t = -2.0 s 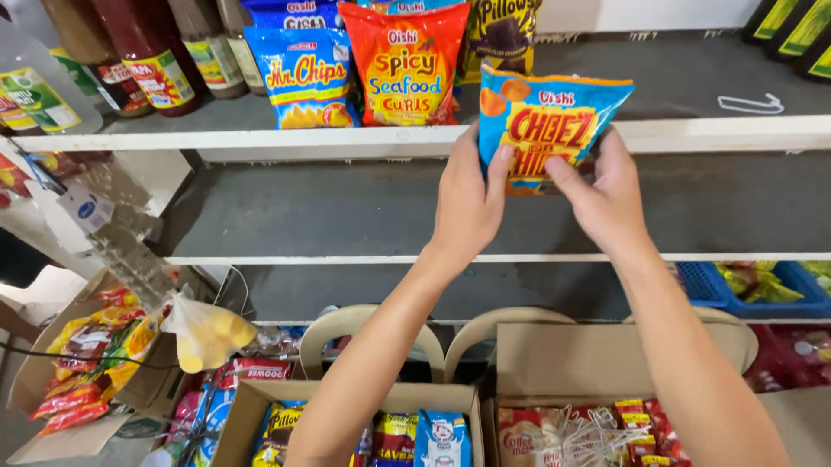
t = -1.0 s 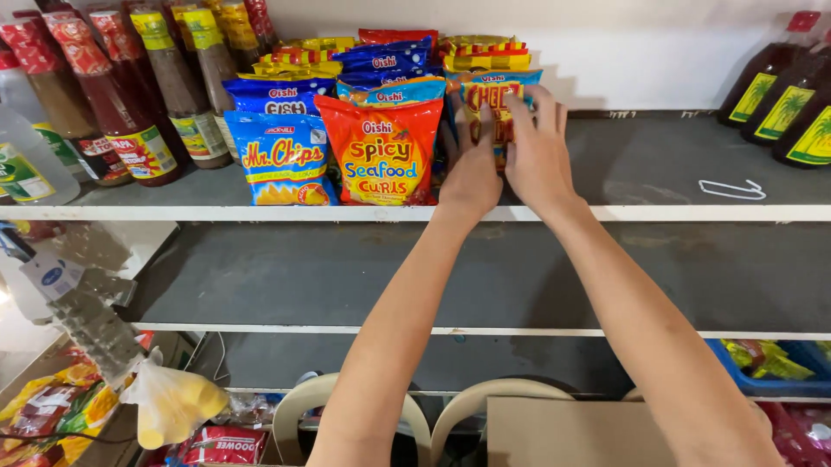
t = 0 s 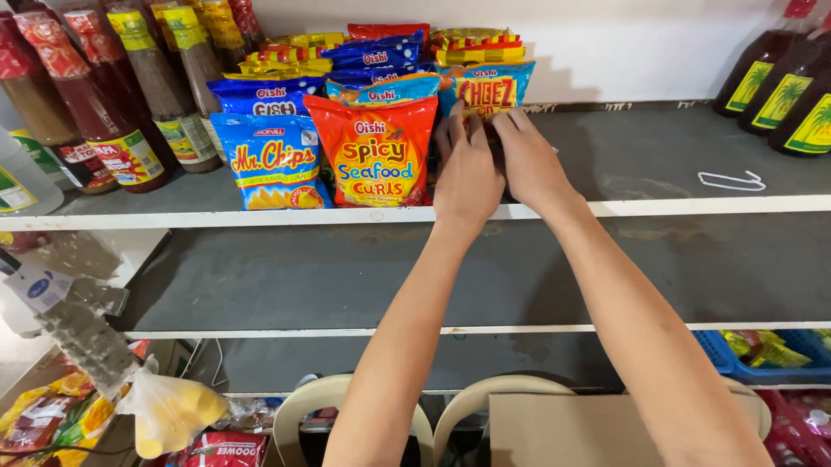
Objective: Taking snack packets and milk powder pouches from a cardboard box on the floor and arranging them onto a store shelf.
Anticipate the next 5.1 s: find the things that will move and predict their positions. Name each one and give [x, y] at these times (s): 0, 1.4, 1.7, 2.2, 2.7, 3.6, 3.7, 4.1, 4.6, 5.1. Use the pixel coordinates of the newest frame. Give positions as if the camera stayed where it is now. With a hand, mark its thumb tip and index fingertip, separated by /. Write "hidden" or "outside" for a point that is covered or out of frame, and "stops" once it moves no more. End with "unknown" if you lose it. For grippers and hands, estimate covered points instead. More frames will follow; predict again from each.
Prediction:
blue Oishi Cheez on Chips packet: [484, 106] hidden hidden hidden hidden hidden hidden [485, 64] stops
yellow Oishi Pillows packet: outside outside outside outside outside [335, 456] [354, 443] [446, 405] [541, 249] [528, 111]
left hand: [490, 156]/[476, 123] outside outside outside outside [299, 444]/[310, 432] [316, 435]/[327, 424] [404, 383]/[418, 381] [496, 215]/[496, 212] [522, 163]/[506, 105]
right hand: [496, 149]/[493, 127] outside outside outside outside [359, 450]/[361, 436] [383, 440]/[384, 429] [466, 390]/[471, 371] [566, 245]/[576, 218] [554, 98]/[561, 78]

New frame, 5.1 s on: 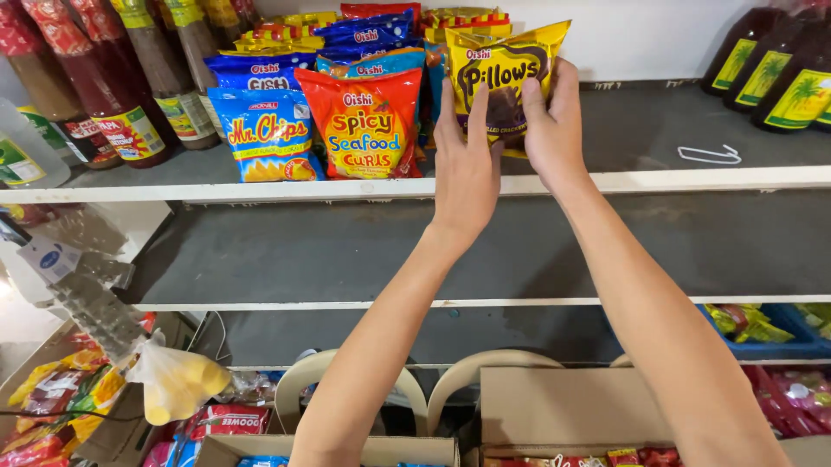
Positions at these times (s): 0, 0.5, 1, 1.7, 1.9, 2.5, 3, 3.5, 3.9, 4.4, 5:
yellow Oishi Pillows packet: [504, 91] [485, 87] [486, 88] [478, 91] [476, 88] [481, 107] stops
left hand: [498, 142]/[479, 84] [462, 149]/[466, 73] [465, 143]/[472, 82] [468, 137]/[468, 82] [466, 131]/[466, 81] [444, 274]/[458, 235] [281, 424]/[285, 400] outside outside outside outside
right hand: [532, 78]/[540, 58] [495, 112]/[524, 56] [487, 122]/[526, 63] [478, 141]/[505, 53] [478, 138]/[504, 54] [498, 258]/[519, 224] [400, 419]/[410, 392] outside outside outside outside

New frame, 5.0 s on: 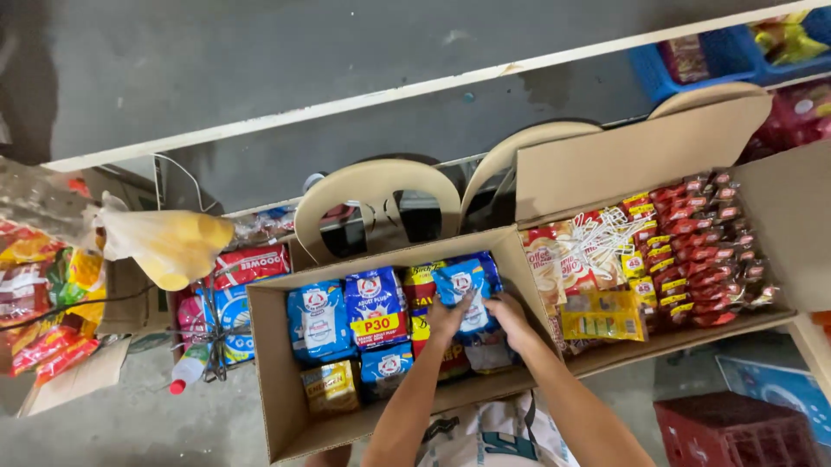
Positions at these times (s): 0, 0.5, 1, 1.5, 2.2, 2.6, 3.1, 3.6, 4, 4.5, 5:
light blue Bear Brand milk pouch: [465, 296] [497, 261] [645, 205] outside outside outside outside outside outside outside outside
left hand: [473, 296]/[454, 292] [487, 242]/[479, 239] [614, 155]/[596, 150] outside unknown
right hand: [484, 299]/[485, 293] [510, 255]/[524, 251] [676, 197]/[658, 185] outside outside outside outside outside outside outside outside

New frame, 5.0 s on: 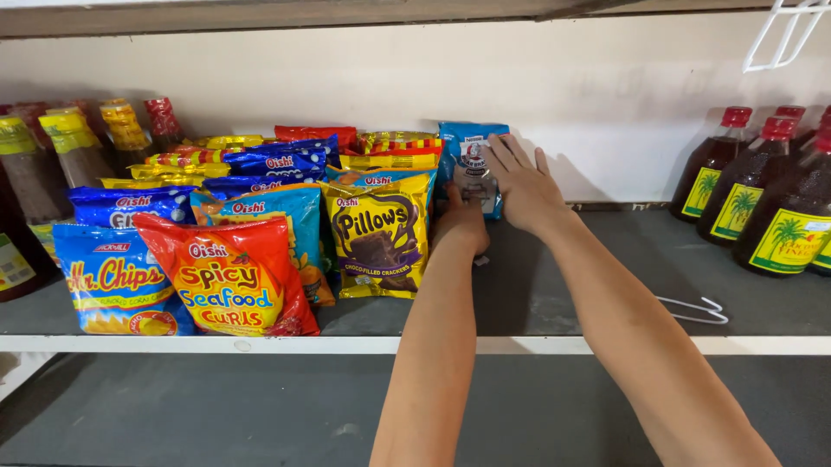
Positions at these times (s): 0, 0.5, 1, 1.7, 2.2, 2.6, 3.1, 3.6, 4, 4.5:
left hand: [474, 238]/[476, 195] [484, 230]/[477, 187] [493, 291]/[501, 257] outside outside outside outside outside outside outside
right hand: [514, 193]/[486, 148] [519, 200]/[495, 146] [516, 250]/[499, 200] outside outside outside outside outside outside outside

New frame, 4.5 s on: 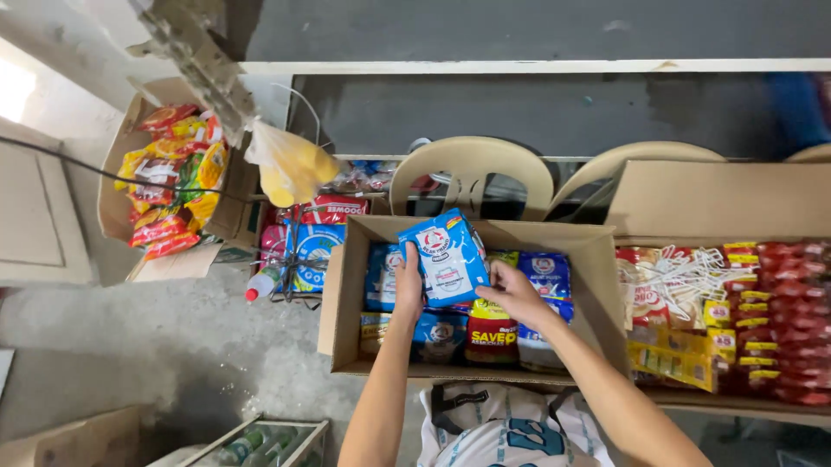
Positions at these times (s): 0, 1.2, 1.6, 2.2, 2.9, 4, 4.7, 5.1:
light blue Bear Brand milk pouch: [444, 259] outside outside outside outside outside outside outside
left hand: [406, 247]/[428, 247] [815, 327]/[787, 299] outside/[811, 310] outside outside outside outside outside
right hand: [476, 290]/[492, 287] outside outside outside outside outside outside outside

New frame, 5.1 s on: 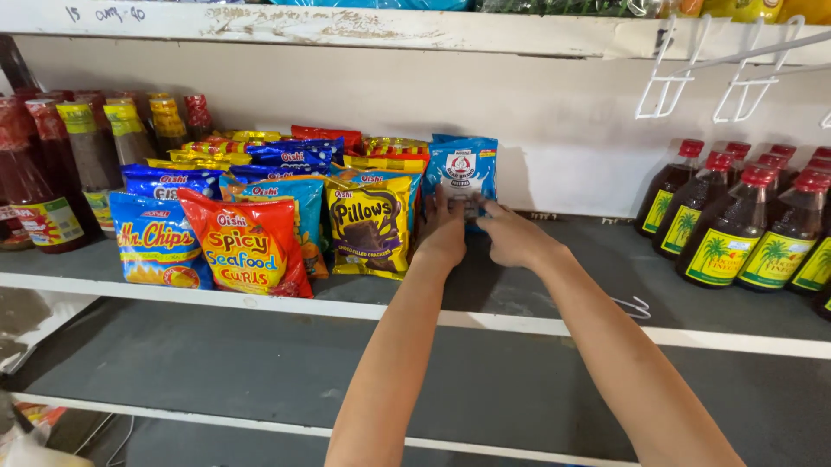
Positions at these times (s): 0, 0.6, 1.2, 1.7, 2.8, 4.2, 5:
dark blue Bear Brand Adult Plus pouch: outside outside outside outside outside outside [531, 430]
left hand: [455, 238]/[459, 202] [444, 320]/[456, 299] outside/[268, 444] outside outside outside [476, 397]/[474, 369]
right hand: [499, 247]/[478, 226] [502, 303]/[499, 284] [404, 453]/[397, 434] outside outside outside outside/[574, 435]

